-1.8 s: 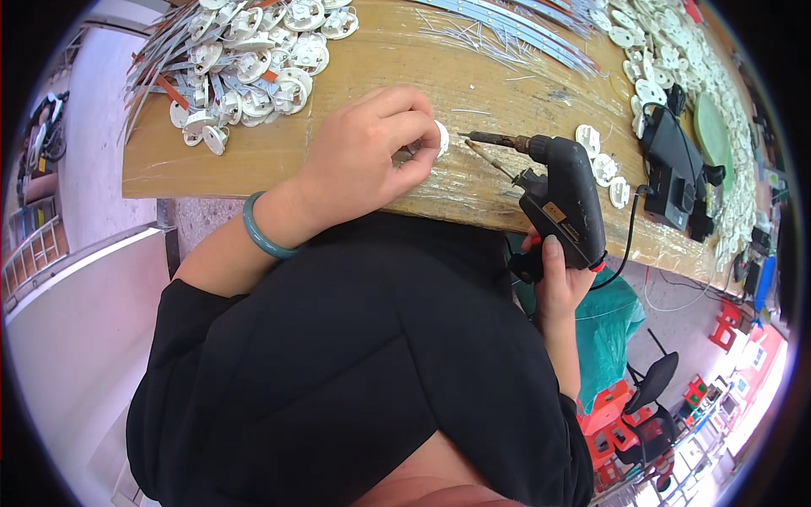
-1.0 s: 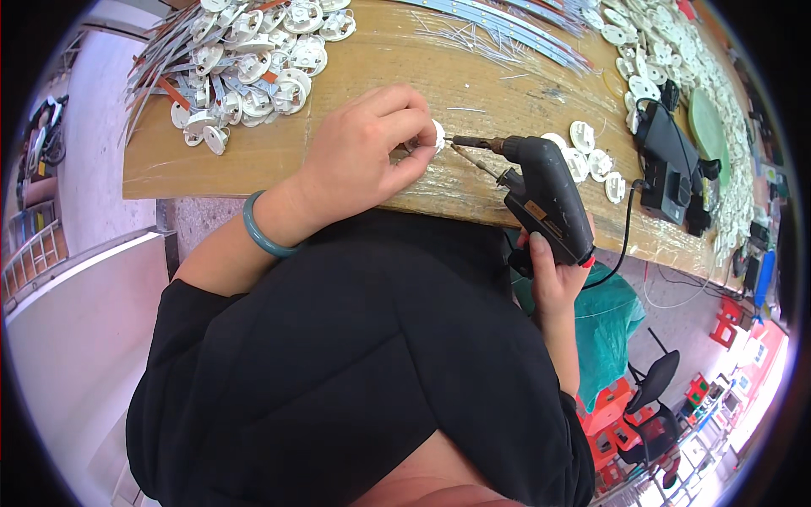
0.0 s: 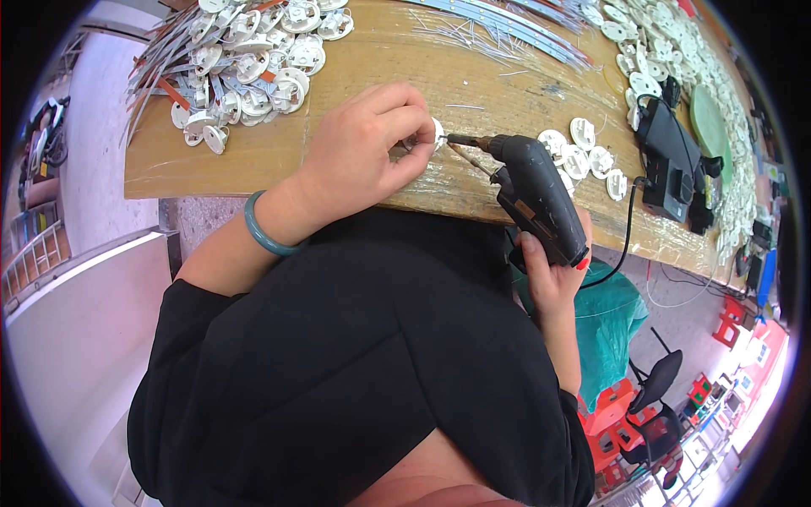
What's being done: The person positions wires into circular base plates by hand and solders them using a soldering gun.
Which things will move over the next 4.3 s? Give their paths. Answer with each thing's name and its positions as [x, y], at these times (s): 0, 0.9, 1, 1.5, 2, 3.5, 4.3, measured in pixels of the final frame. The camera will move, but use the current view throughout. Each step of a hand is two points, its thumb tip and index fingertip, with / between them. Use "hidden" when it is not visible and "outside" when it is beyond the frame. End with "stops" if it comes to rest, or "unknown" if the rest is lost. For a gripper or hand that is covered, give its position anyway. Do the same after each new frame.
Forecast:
black soldering gun: [537, 199] [670, 204] [673, 206] [673, 207] [673, 211] [673, 213] [652, 210]
white round base plate: [430, 134] [429, 135] [428, 135] [425, 134] [535, 91] stops
white round base plate: [553, 146] [553, 146] [553, 146] [553, 146] [553, 146] [451, 159] [440, 133]
left hand: [424, 145]/[418, 142] [421, 145]/[418, 143] [423, 145]/[420, 143] [428, 146]/[435, 117] [531, 99]/[552, 83] [444, 152]/[439, 136] [462, 83]/[459, 77]
right hand: [517, 239]/[542, 210] [660, 235]/[636, 201] [664, 238]/[637, 202] [664, 239]/[638, 202] [659, 243]/[640, 202] [658, 244]/[638, 204] [636, 237]/[621, 200]

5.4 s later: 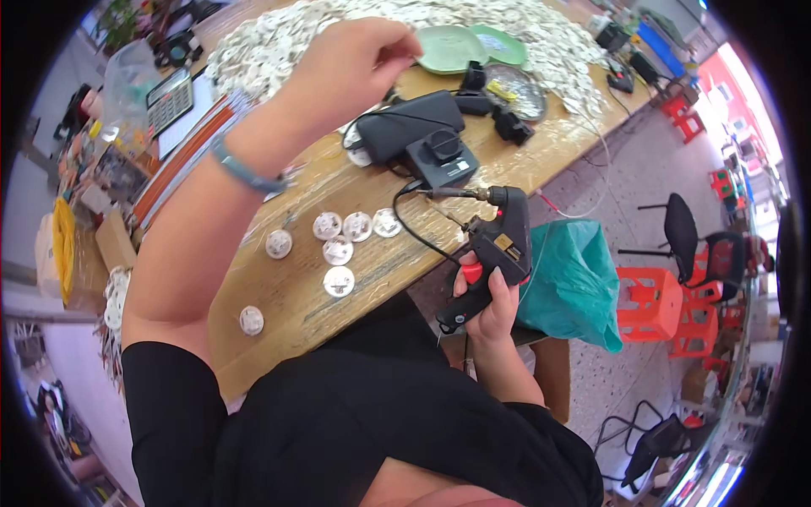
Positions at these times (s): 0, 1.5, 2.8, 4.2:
black soldering gun: [502, 241] [385, 203] stops
left hand: [408, 60]/[409, 49] [248, 313]/[247, 302] [248, 310]/[243, 297] [252, 315]/[249, 311]
right hand: [497, 272]/[485, 245] [389, 250]/[376, 220] [389, 253]/[380, 222] [386, 256]/[379, 221]

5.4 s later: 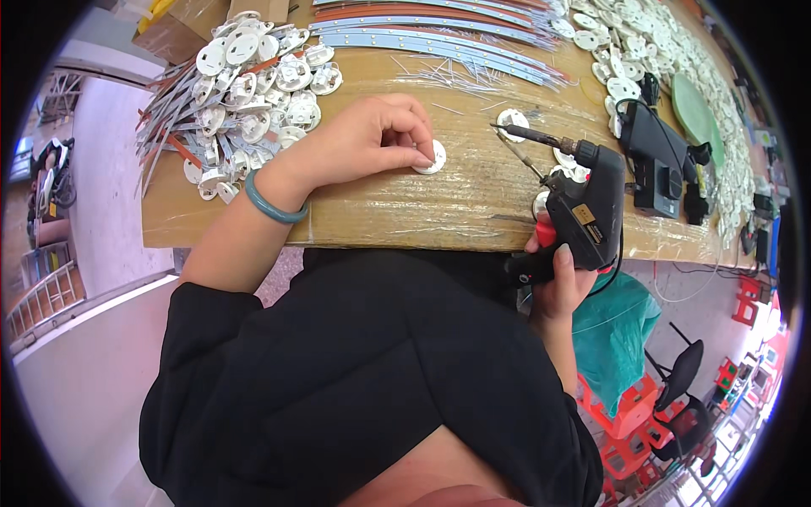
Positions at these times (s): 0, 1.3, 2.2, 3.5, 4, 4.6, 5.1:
black soldering gun: [588, 209] [533, 218] [552, 214] [556, 224] [541, 231] [528, 231] [527, 231]
right hand: [556, 250]/[568, 208] [508, 260]/[534, 229] [522, 250]/[548, 224] [524, 263]/[550, 231] [517, 269]/[544, 238] [507, 266]/[535, 241] [507, 264]/[535, 239]

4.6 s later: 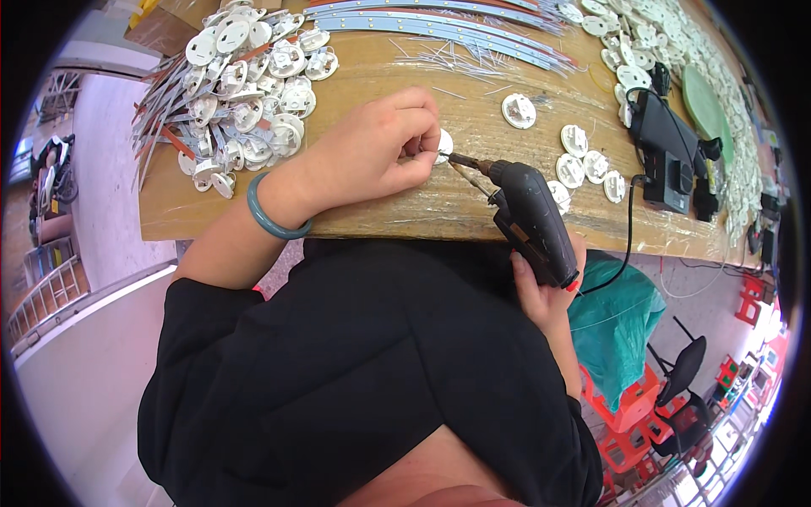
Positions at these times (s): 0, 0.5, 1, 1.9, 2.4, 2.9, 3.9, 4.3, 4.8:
black soldering gun: [533, 222] [533, 221] [526, 224] [527, 225] [528, 224] [578, 217] [674, 212] stops
white round base plate: [436, 146] [438, 147] [437, 147] [437, 147] [438, 147] [437, 148] [499, 121] [518, 113] [540, 105]
white round base plate: [574, 139] [574, 139] [574, 139] [574, 139] [574, 139] [574, 139] [574, 139] [576, 138] [500, 159]
right hand: [511, 257]/[540, 232] [511, 256]/[541, 231] [508, 255]/[537, 232] [508, 254]/[540, 233] [510, 256]/[542, 233] [544, 253]/[568, 217] [649, 240]/[637, 217] stops

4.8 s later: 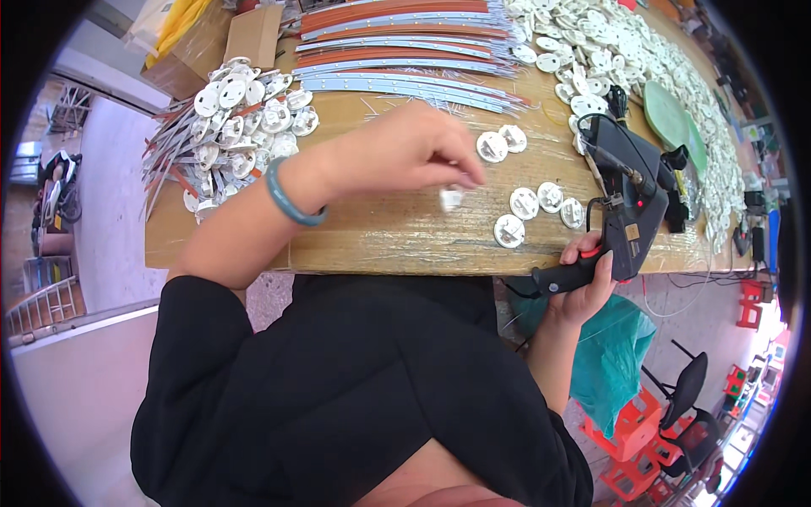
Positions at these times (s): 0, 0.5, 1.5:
black soldering gun: [631, 226] [629, 220] [562, 235]
white round base plate: [451, 196] [409, 200] [410, 200]
left hand: [468, 186]/[477, 183] [399, 202]/[408, 195] [397, 205]/[406, 199]
right hand: [609, 256]/[599, 237] [604, 257]/[599, 230] [530, 273]/[541, 235]

